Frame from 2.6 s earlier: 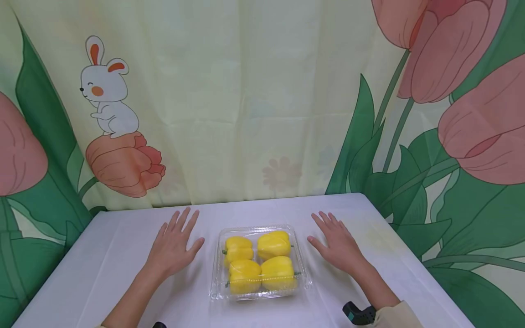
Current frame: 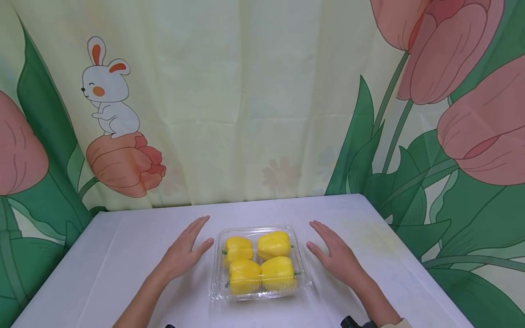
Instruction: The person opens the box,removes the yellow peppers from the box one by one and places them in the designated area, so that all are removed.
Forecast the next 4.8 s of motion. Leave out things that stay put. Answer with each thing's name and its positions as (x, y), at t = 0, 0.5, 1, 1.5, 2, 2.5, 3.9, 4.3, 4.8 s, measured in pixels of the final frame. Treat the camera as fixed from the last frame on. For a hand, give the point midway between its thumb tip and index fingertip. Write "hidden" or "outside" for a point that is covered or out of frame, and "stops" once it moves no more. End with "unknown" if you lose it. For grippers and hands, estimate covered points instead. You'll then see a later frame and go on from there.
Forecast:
left hand: (214, 229) (217, 231) (219, 232) (220, 233) (222, 235) (223, 236) stops
right hand: (310, 234) (309, 236) (308, 240) (308, 242) (307, 244) (307, 246) (304, 252) stops

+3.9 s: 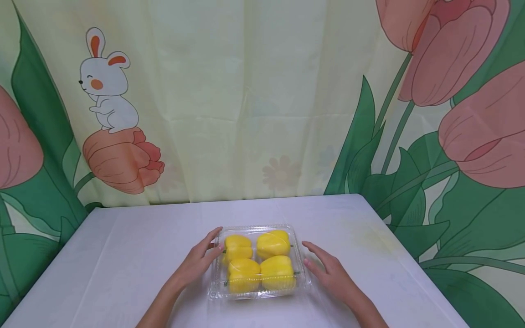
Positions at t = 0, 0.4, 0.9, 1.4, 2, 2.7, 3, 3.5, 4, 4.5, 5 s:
right hand: (304, 252) (303, 253) (305, 255) (305, 257) (302, 267) (305, 274) (306, 274) (308, 275) (308, 273) (308, 275) (306, 278)

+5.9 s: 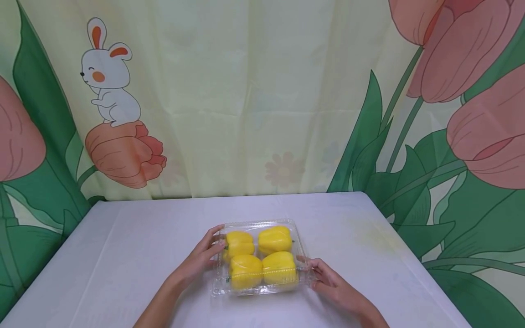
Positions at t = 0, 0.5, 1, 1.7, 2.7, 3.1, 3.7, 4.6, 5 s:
left hand: (228, 234) (227, 233) (226, 231) (223, 233) (218, 242) (217, 248) (216, 257) (216, 266) (215, 268)
right hand: (309, 280) (311, 279) (313, 271) (316, 256) (309, 246) (306, 245) (302, 248) (293, 255) (290, 258)

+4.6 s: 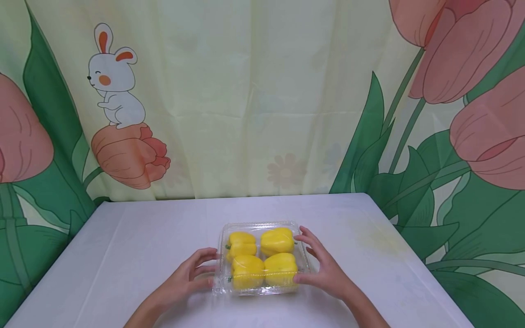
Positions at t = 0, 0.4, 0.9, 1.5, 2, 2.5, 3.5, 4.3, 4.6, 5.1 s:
left hand: (218, 266) (218, 268) (219, 269) (223, 270) (224, 273) (225, 276) (234, 274) (235, 271) (232, 263) (229, 250)
right hand: (295, 255) (293, 258) (289, 259) (289, 258) (289, 259) (290, 259) (292, 260) (297, 253) (301, 249) (308, 242)

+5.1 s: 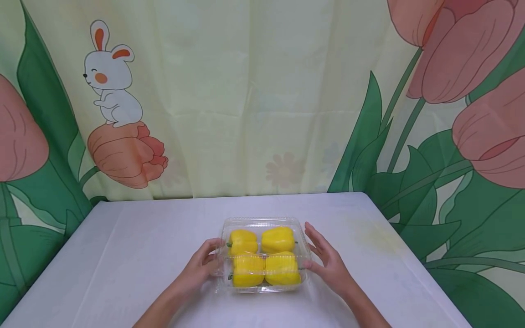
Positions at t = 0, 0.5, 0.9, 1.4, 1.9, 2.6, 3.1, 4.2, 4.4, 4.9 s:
left hand: (228, 250) (228, 250) (228, 250) (227, 250) (226, 243) (225, 237) (226, 235) (230, 233) stops
right hand: (307, 242) (311, 237) (314, 233) (309, 235) (303, 236) (298, 237) (295, 237) (289, 236) stops

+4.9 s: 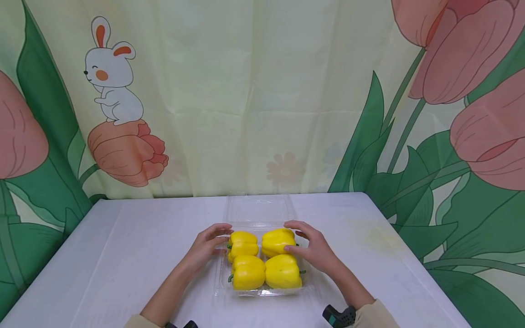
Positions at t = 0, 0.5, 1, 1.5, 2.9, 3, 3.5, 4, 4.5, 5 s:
yellow bell pepper: (279, 241) (279, 241) (279, 242) (279, 242) (280, 238) (282, 237) (287, 235) (291, 234) (295, 233) (299, 232)
right hand: (286, 237) (284, 238) (283, 239) (283, 239) (287, 234) (288, 233) (294, 231) (298, 229) (302, 227) (307, 226)

